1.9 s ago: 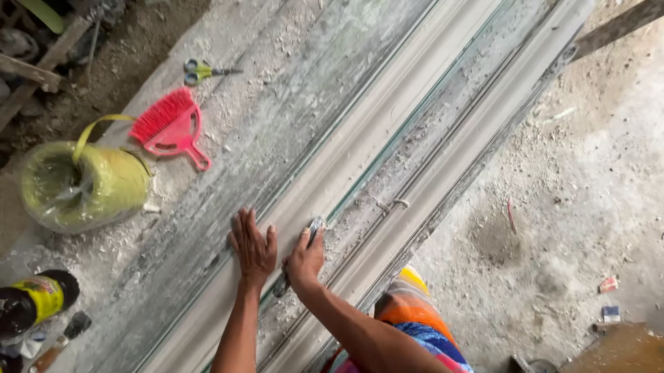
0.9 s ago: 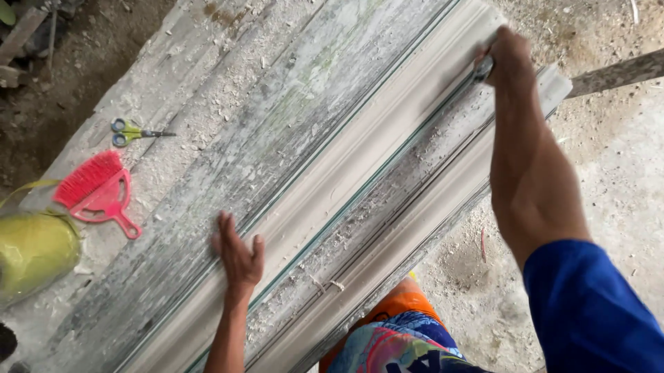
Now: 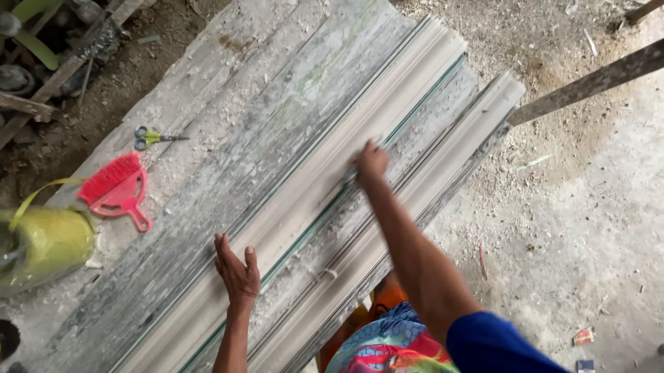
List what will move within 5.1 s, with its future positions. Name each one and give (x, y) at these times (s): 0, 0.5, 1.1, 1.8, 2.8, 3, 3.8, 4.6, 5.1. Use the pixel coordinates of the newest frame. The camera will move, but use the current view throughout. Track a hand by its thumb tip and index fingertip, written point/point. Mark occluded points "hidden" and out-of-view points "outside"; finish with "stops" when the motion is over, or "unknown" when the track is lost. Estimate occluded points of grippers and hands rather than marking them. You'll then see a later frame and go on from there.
metal utility knife: (358, 169) (430, 99) (443, 86) (405, 21) (377, 43) outside (445, 30) (414, 138) (571, 8)
left hand: (251, 248)/(223, 234) (297, 190)/(268, 178) (272, 214)/(241, 207) (279, 226)/(249, 227) (281, 256)/(257, 265) (280, 261)/(255, 271) (300, 224)/(269, 226) (308, 221)/(278, 221) (307, 229)/(278, 229)
right hand: (371, 137)/(363, 151) (442, 65)/(435, 75) (439, 70)/(435, 85) (407, 2)/outside (363, 33)/(368, 44) outside (450, 33)/(441, 37) (397, 150)/(393, 147) (537, 26)/(531, 28)

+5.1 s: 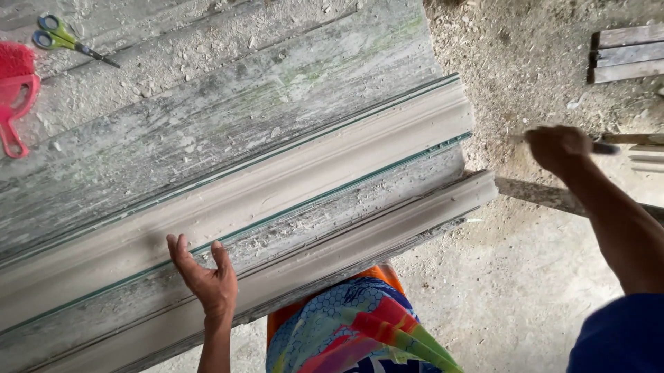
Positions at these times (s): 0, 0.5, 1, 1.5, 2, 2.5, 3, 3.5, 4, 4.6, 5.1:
metal utility knife: (571, 144) (377, 200) (345, 209) (566, 135) (475, 137) (426, 152) (248, 233) (198, 264) (343, 199) (58, 316) outside
left hand: (217, 244)/(183, 235) (221, 262)/(191, 254) (239, 276)/(213, 269) (307, 266)/(281, 264) (314, 272)/(288, 273) (299, 296)/(273, 297) (227, 337)/(206, 334) outside outside/(158, 369) outside outside
right hand: (536, 142)/(531, 137) (354, 204)/(344, 193) (324, 212)/(320, 204) (551, 132)/(550, 129) (468, 151)/(450, 141) (423, 168)/(408, 158) (226, 251)/(224, 239) (172, 289)/(177, 269) (316, 215)/(310, 196) (43, 341)/(56, 321) outside

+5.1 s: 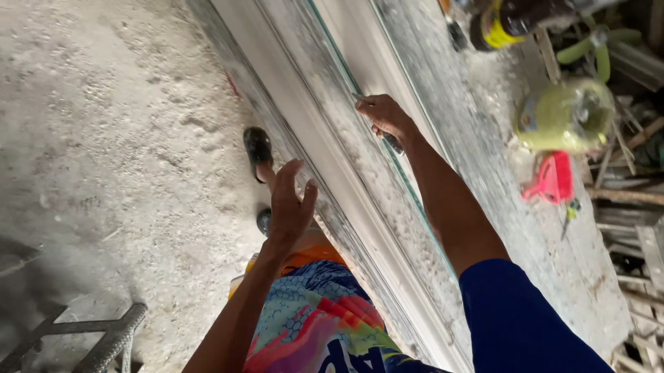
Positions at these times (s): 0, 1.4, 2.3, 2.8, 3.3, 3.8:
metal utility knife: (381, 126) outside (458, 239) (517, 363) outside outside
left hand: (312, 181)/(300, 161) (121, 57)/(99, 50) (297, 284)/(282, 265) (443, 330)/(435, 308) outside/(507, 368) (495, 367)/(491, 348)
right hand: (359, 107)/(357, 112) outside (432, 227)/(438, 234) (501, 353)/(495, 352) outside outside

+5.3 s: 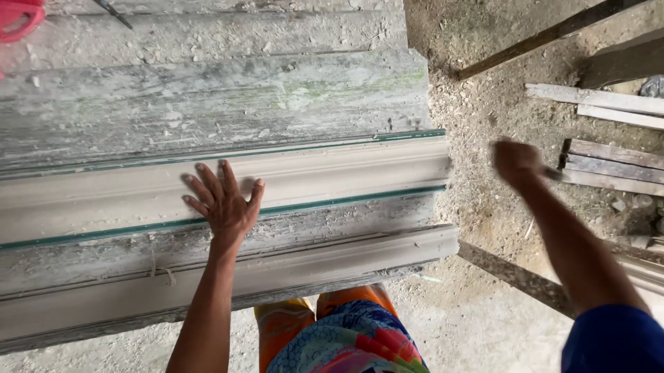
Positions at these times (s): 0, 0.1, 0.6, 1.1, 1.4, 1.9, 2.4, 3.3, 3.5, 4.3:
metal utility knife: (532, 168) (540, 157) (412, 164) (344, 144) (470, 146) (451, 145) (357, 151) (384, 150) (282, 165) (338, 153)
left hand: (260, 186)/(220, 163) (262, 189)/(225, 166) (222, 175)/(182, 157) (176, 219)/(143, 206) (179, 224)/(139, 214) (171, 208)/(139, 224) (174, 204)/(140, 221) (176, 208)/(141, 228) (174, 209)/(141, 227) (184, 201)/(149, 220)
right hand: (504, 151)/(501, 141) (528, 149)/(530, 154) (427, 139)/(413, 147) (379, 133)/(367, 131) (462, 137)/(457, 139) (446, 154)/(438, 142) (349, 161)/(340, 151) (374, 159)/(370, 149) (257, 175)/(255, 161) (327, 162)/(323, 151)

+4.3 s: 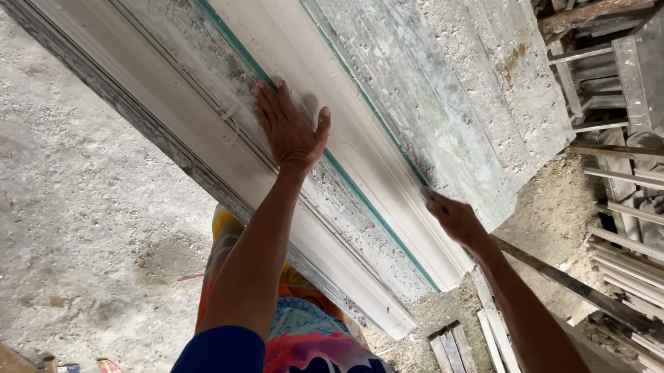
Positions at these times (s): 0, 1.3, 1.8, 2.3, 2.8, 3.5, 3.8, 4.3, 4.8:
metal utility knife: (439, 206) outside outside outside hidden hidden outside hidden outside
left hand: (328, 106)/(277, 79) outside outside unknown
right hand: (429, 203)/(425, 191) outside outside unknown

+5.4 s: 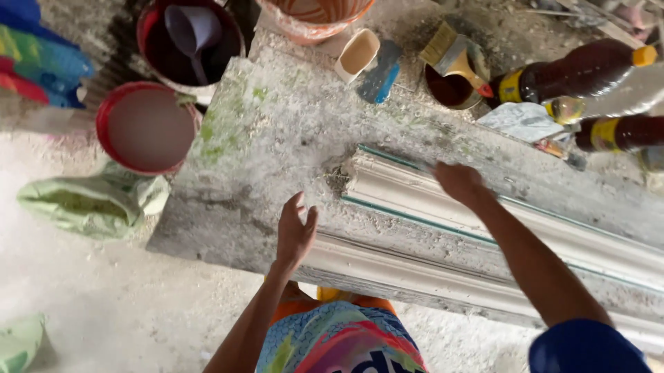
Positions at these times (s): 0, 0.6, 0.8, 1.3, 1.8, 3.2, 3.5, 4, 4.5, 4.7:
metal utility knife: (446, 176) (424, 195) (398, 171) (402, 171) (526, 214) (558, 226) (629, 248) (525, 204) (585, 226) (628, 242)
left hand: (316, 207)/(299, 191) (307, 199)/(297, 180) (294, 199)/(282, 179) (302, 198)/(289, 181) (356, 213)/(341, 195) (463, 219)/(456, 200) (500, 235)/(490, 208) (509, 239)/(493, 214) (531, 244)/(520, 221) (586, 247)/(580, 224)
right hand: (446, 175)/(432, 160) (449, 183)/(435, 180) (419, 167)/(405, 164) (427, 164)/(417, 160) (553, 209)/(536, 206) (590, 221)/(576, 218) (659, 248)/(644, 247) (539, 200)/(524, 200) (609, 226)/(595, 225) (652, 242)/(637, 237)

